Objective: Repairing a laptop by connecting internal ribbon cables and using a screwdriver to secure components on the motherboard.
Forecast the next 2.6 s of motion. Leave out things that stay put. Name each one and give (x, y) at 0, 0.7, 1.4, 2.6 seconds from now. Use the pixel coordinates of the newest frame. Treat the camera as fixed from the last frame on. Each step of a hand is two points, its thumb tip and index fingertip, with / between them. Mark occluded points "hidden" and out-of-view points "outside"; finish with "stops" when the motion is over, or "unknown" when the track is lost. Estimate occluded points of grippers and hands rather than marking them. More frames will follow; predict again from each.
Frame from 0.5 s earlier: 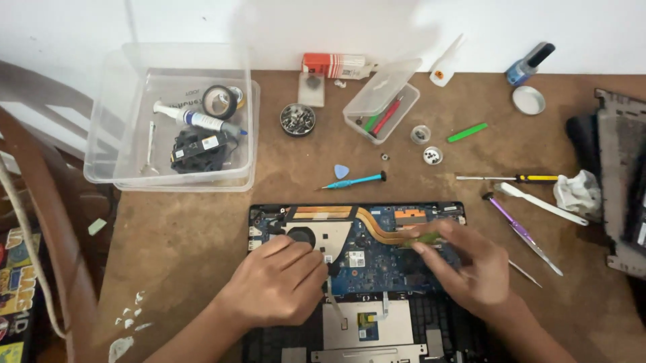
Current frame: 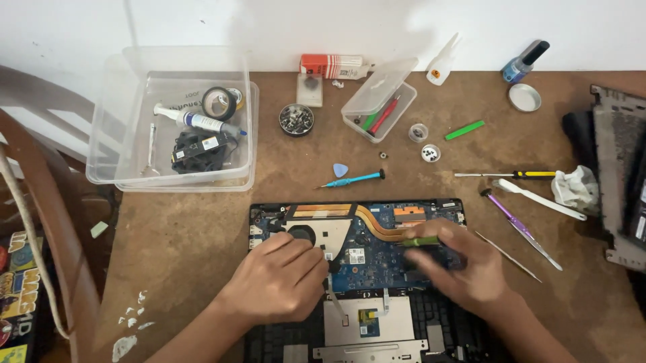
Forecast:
green precision screwdriver: (422, 241) (420, 239) (458, 232) (450, 221)
left hand: (321, 260)/(310, 277) (320, 260)/(311, 272) (410, 254)/(400, 240) (385, 164)/(384, 169)
right hand: (415, 257)/(440, 230) (422, 250)/(430, 227) (447, 251)/(505, 211) (444, 233)/(456, 217)

